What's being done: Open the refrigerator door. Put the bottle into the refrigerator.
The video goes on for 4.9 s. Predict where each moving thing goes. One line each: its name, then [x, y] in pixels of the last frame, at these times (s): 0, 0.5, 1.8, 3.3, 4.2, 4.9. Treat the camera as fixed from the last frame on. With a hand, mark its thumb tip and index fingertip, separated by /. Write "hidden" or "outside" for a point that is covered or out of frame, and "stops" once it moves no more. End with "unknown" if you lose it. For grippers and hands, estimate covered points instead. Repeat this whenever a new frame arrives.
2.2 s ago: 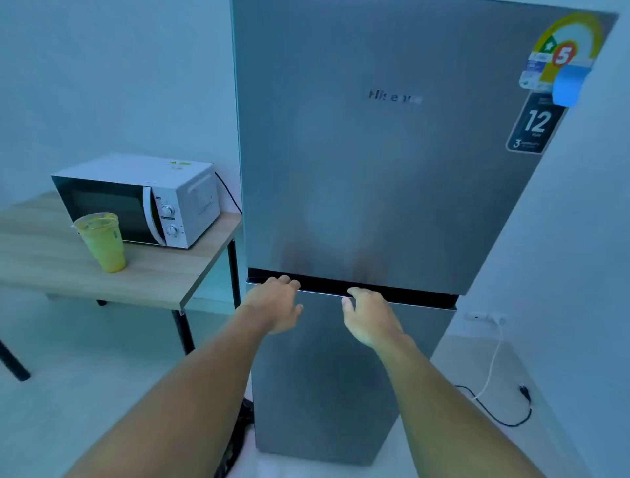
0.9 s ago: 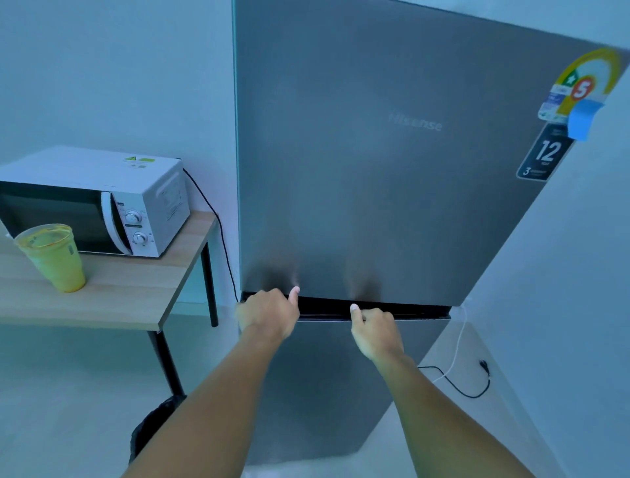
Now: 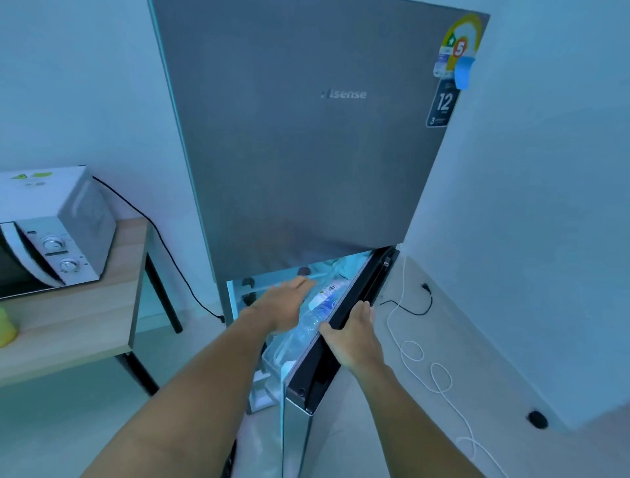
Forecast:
lower refrigerator door: [335, 370] [358, 394] [403, 377] [450, 355] [436, 348] [436, 348]
left hand: [289, 305]/[316, 280] [350, 312]/[386, 291] [426, 303]/[430, 284] [450, 297]/[456, 263] [308, 312]/[302, 300] [286, 396]/[283, 390]
right hand: [322, 321]/[357, 302] [371, 323]/[397, 308] [440, 322]/[452, 332] [505, 297]/[515, 306] [378, 306]/[375, 309] [322, 385]/[323, 385]

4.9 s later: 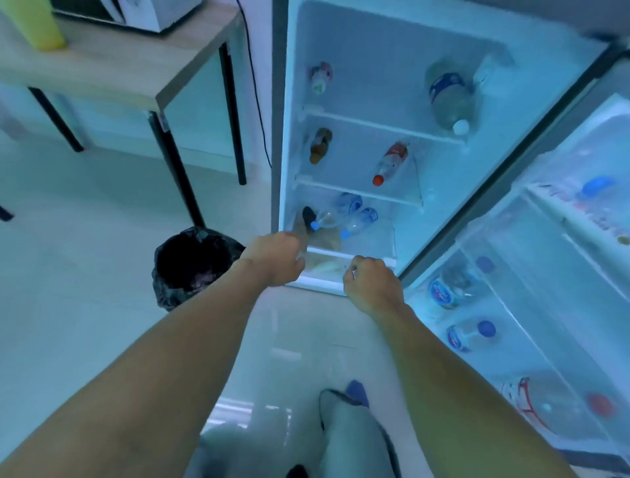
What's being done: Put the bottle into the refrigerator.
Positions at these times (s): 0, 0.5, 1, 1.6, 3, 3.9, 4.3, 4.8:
small dark oblong item: [309, 219] [309, 219] [309, 219] [309, 219] [309, 219] [301, 218] [300, 226] [275, 265]
left hand: [299, 257]/[300, 251] [291, 295]/[291, 286] [306, 264]/[303, 259] [295, 240]/[294, 237] [276, 289]/[270, 284] [309, 242]/[308, 219] [301, 238]/[298, 226] [273, 267]/[281, 266]
right hand: [353, 270]/[354, 273] [329, 304]/[331, 303] [350, 278]/[352, 278] [347, 249]/[349, 245] [310, 257]/[318, 242] [314, 257]/[325, 239] stops

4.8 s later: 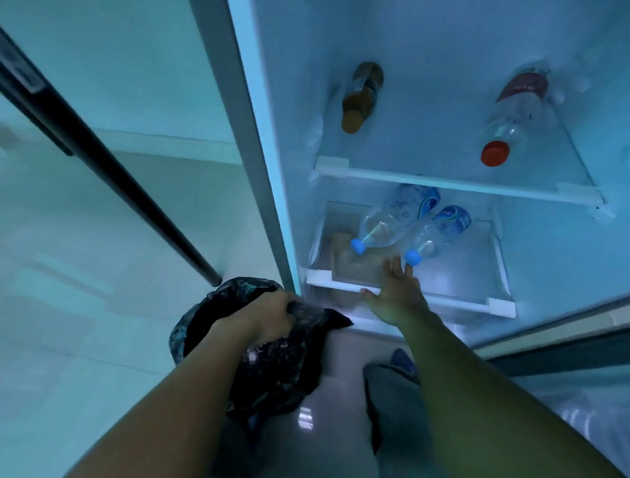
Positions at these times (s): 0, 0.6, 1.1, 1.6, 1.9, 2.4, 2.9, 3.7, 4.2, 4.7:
larger clear water bottle with blue cap: [396, 217] [396, 217] [396, 217] [396, 217] [393, 223] [378, 230] [376, 210] [410, 203] outside outside
left hand: [288, 319]/[304, 315] [253, 336]/[262, 327] [313, 317]/[313, 306] [356, 266]/[338, 242] [370, 255]/[357, 251] [354, 258]/[339, 252] [376, 187]/[350, 176] [470, 99]/[450, 106] unknown
right hand: [363, 287]/[387, 256] [349, 306]/[372, 266] [363, 312]/[370, 269] [375, 308]/[385, 265] [383, 307]/[388, 265] [394, 294]/[405, 266] [379, 272]/[418, 240] [374, 266]/[411, 230] outside outside

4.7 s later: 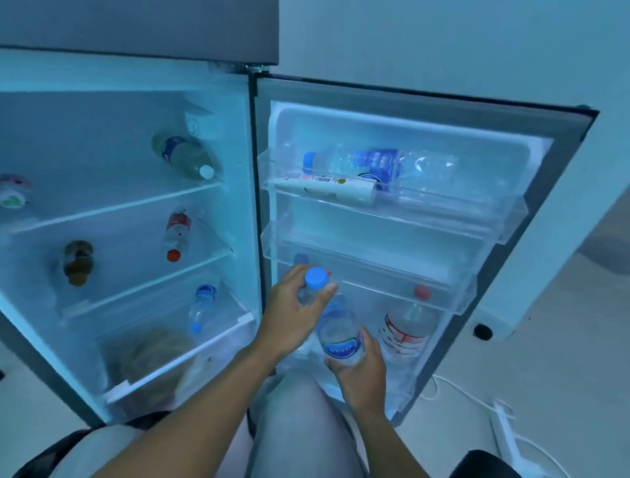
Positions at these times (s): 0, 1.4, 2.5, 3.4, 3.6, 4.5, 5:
larger clear water bottle with blue cap: [335, 322] [357, 332] [354, 340] hidden hidden hidden hidden
small clear water bottle with blue cap: [202, 307] [202, 307] [202, 307] [209, 305] [199, 312] [160, 303] [129, 246]
left hand: [332, 284]/[331, 277] [360, 300]/[350, 292] [185, 353]/[175, 342] [202, 323]/[187, 308] [192, 325]/[176, 309] [120, 271]/[118, 267] [107, 247]/[92, 218]
right hand: [322, 363]/[351, 328] [356, 352]/[361, 358] [221, 338]/[231, 325] [224, 341]/[229, 316] [219, 337]/[227, 314] [158, 326]/[167, 302] [149, 266]/[141, 240]

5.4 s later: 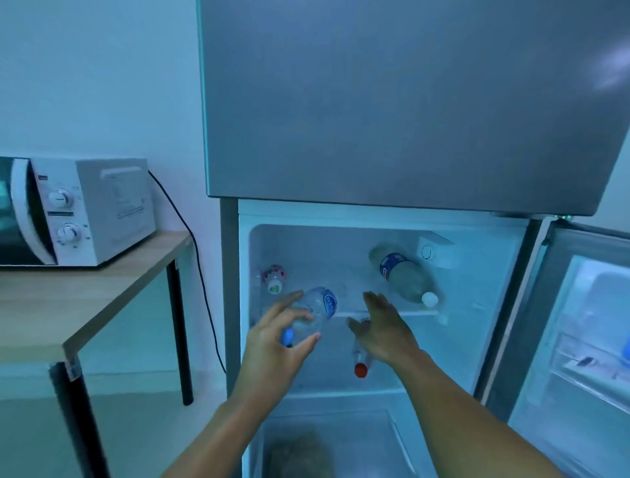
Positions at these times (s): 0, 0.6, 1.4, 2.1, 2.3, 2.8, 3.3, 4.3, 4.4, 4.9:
small clear water bottle with blue cap: [311, 311] [299, 283] [304, 274] stops
clear bottle with red cap and red label: [361, 355] [361, 355] [361, 355] [361, 355] [361, 355] [361, 343] [361, 357] [349, 311] [351, 299] [361, 282]
left hand: [320, 336]/[313, 324] [312, 298]/[307, 284] [314, 286]/[289, 268] [320, 332]/[288, 305] [318, 330]/[285, 301] [311, 344]/[285, 305] [315, 343]/[290, 314] [313, 328]/[293, 302] [309, 329]/[292, 303] [315, 330]/[292, 297]
right hand: [349, 319]/[366, 293] [356, 318]/[361, 302] [355, 317]/[361, 304] [367, 329]/[365, 303] [367, 351]/[377, 325] [344, 377]/[355, 358] [355, 382]/[362, 367] [375, 260]/[374, 275] [380, 249]/[378, 263] [355, 279]/[376, 283]

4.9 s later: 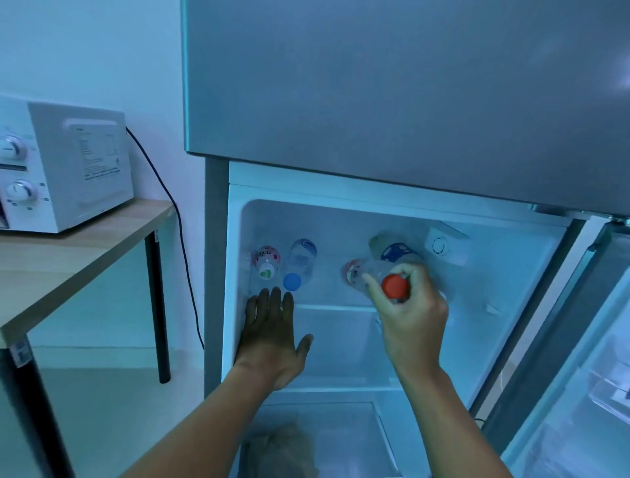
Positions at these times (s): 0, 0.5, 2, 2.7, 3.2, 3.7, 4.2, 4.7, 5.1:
left hand: [311, 328]/[287, 288] [314, 336]/[288, 292] [316, 339]/[286, 288] [301, 352]/[284, 292] [302, 350]/[282, 297] [298, 383]/[289, 334] [295, 412]/[279, 379] [301, 415]/[283, 368] [301, 415]/[281, 367]
right hand: [366, 275]/[391, 281] [362, 304]/[384, 309] [362, 342]/[387, 300] [361, 348]/[376, 317] [334, 376]/[339, 354] [325, 396]/[336, 363] [324, 381]/[331, 367] [267, 333]/[289, 345] [281, 345]/[291, 348]

